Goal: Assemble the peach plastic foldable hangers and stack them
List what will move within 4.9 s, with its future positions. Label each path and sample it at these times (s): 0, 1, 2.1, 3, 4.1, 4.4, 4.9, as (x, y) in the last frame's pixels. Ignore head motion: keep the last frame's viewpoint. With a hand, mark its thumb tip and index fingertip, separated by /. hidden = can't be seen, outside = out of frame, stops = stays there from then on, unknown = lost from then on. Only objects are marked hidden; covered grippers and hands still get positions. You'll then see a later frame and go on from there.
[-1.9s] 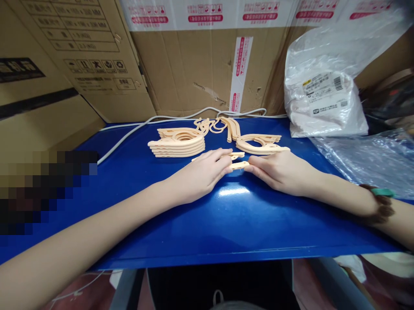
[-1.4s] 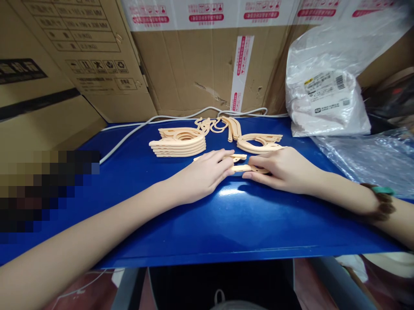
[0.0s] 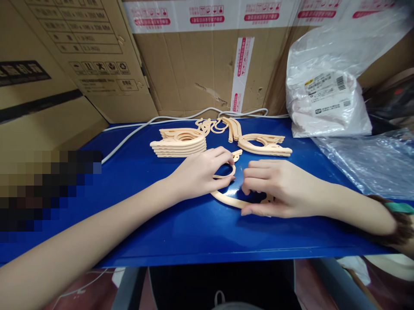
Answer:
peach foldable hanger: (228, 188) (230, 188) (233, 177) (236, 169) (249, 155) (263, 131) (261, 135)
left hand: (233, 175)/(234, 168) (232, 173)/(230, 167) (232, 173)/(230, 166) (243, 185)/(234, 156) (241, 172)/(253, 136) (241, 177)/(253, 162) (240, 185)/(248, 178)
right hand: (244, 215)/(252, 201) (244, 214)/(239, 197) (250, 183)/(239, 185) (245, 176)/(233, 160) (255, 173)/(247, 141) (271, 144)/(267, 120) (270, 148)/(262, 127)

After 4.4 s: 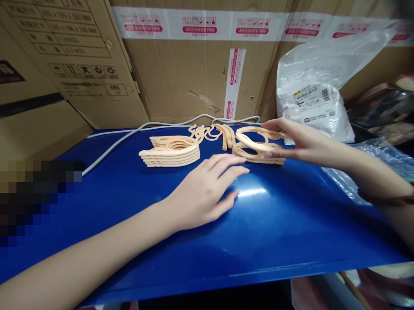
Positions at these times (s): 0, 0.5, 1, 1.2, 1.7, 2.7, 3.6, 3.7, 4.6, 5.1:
peach foldable hanger: (257, 141) (256, 143) (254, 145) (254, 145) (254, 145) (252, 149) stops
left hand: (236, 191)/(249, 174) (236, 198)/(244, 190) (238, 198)/(242, 192) (237, 198)/(242, 191) (238, 198)/(241, 192) (237, 200)/(241, 191) (236, 200)/(238, 177) stops
right hand: (265, 154)/(260, 130) (264, 158)/(256, 137) (261, 161)/(252, 138) (261, 160)/(253, 139) (261, 160)/(253, 138) (262, 165)/(251, 138) (237, 133)/(239, 126) (230, 133)/(237, 129) (226, 136)/(228, 129) (228, 135)/(230, 128)

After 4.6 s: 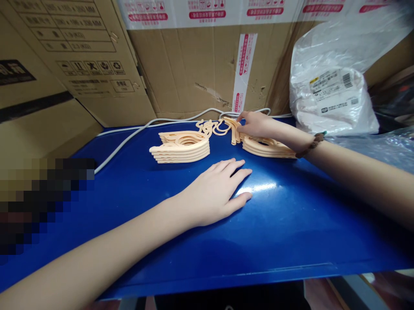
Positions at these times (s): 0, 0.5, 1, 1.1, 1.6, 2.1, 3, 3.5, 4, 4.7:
peach hanger arm: (237, 128) (238, 128) (239, 122) (238, 120) (239, 113) (249, 158) (247, 169) (247, 173) (247, 173) (239, 175)
peach hanger arm: hidden hidden hidden hidden (241, 128) (241, 128) (241, 128) (253, 98) (242, 157) (240, 169)
right hand: (236, 129)/(237, 123) (238, 129)/(239, 121) (239, 128)/(241, 119) (240, 125)/(241, 117) (248, 110)/(242, 108) (252, 162)/(251, 164) (234, 128)/(238, 126) (255, 104)/(250, 87) (251, 162)/(245, 160) (247, 173)/(245, 171)

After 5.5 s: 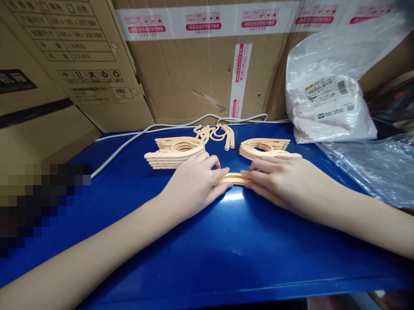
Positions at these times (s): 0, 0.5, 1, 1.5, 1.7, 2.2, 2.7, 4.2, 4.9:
peach hanger hook: hidden hidden hidden hidden hidden hidden (212, 134) (226, 164) (239, 149)
left hand: (232, 183)/(228, 173) (228, 182)/(226, 172) (224, 175)/(220, 170) (223, 176)/(218, 173) (223, 177)/(217, 173) (223, 178)/(217, 174) (223, 178)/(217, 175) (216, 165)/(223, 158) (224, 168)/(222, 165)
right hand: (249, 183)/(253, 182) (249, 181)/(247, 180) (244, 177)/(241, 172) (225, 128)/(222, 126) (210, 133)/(209, 128) (213, 137)/(211, 136) (215, 135)/(211, 135) (256, 175)/(252, 180) (247, 176)/(234, 166)

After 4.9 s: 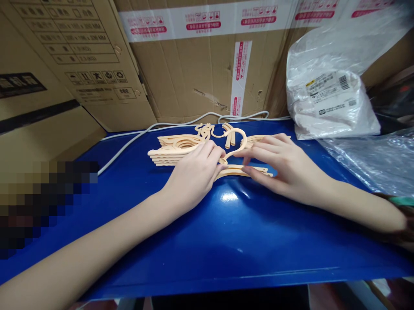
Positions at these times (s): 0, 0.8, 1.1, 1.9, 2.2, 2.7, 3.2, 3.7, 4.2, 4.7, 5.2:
peach hanger arm: (238, 173) (234, 173) (231, 173) (232, 165) (232, 157) (203, 168) (207, 176) (219, 176) (220, 173) (221, 178) (220, 180)
peach hanger hook: (238, 145) (240, 158) (241, 157) (244, 151) (245, 151) (241, 163) (243, 156) (249, 149) (250, 147) (244, 154) (244, 155)
left hand: (224, 163)/(222, 161) (239, 187)/(225, 175) (227, 177)/(217, 176) (225, 164)/(215, 164) (219, 145)/(216, 145) (212, 130)/(219, 150) (231, 170)/(225, 183) (232, 178)/(222, 186) (235, 174)/(228, 181) (239, 183)/(234, 184) (238, 186)/(232, 186)
right hand: (246, 170)/(233, 162) (241, 168)/(234, 170) (242, 167)/(234, 169) (246, 161)/(237, 163) (245, 163)/(237, 164) (241, 175)/(235, 181) (245, 167)/(239, 171) (248, 158)/(241, 158) (249, 159)/(240, 153) (248, 165)/(237, 163) (244, 168)/(239, 171)

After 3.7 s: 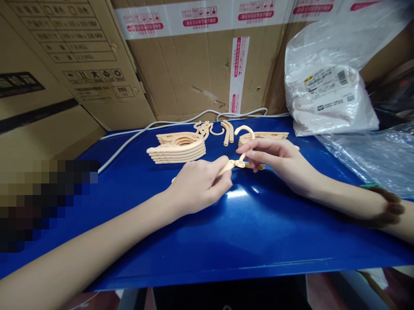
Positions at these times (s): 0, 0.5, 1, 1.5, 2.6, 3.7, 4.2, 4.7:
peach hanger arm: (217, 172) (217, 169) (218, 174) (217, 176) (214, 176) (210, 181) (210, 182) (206, 184)
peach hanger arm: (247, 164) (247, 164) (247, 164) (247, 164) (247, 164) (240, 168) (243, 174) (247, 171)
peach hanger hook: (246, 145) (247, 143) (241, 150) (241, 151) (241, 153) (225, 146) (227, 149) (229, 150)
left hand: (230, 174)/(220, 182) (232, 170)/(225, 177) (236, 178)/(232, 180) (235, 181)/(230, 181) (236, 180)/(227, 178) (231, 162)/(230, 173) (232, 163)/(230, 174) (231, 166)/(234, 174)
right hand: (245, 154)/(238, 154) (246, 154)/(238, 150) (245, 160)/(235, 159) (241, 164)/(236, 166) (241, 162)/(238, 167) (249, 169)/(236, 168) (253, 173)/(243, 172) (237, 175)/(255, 179)

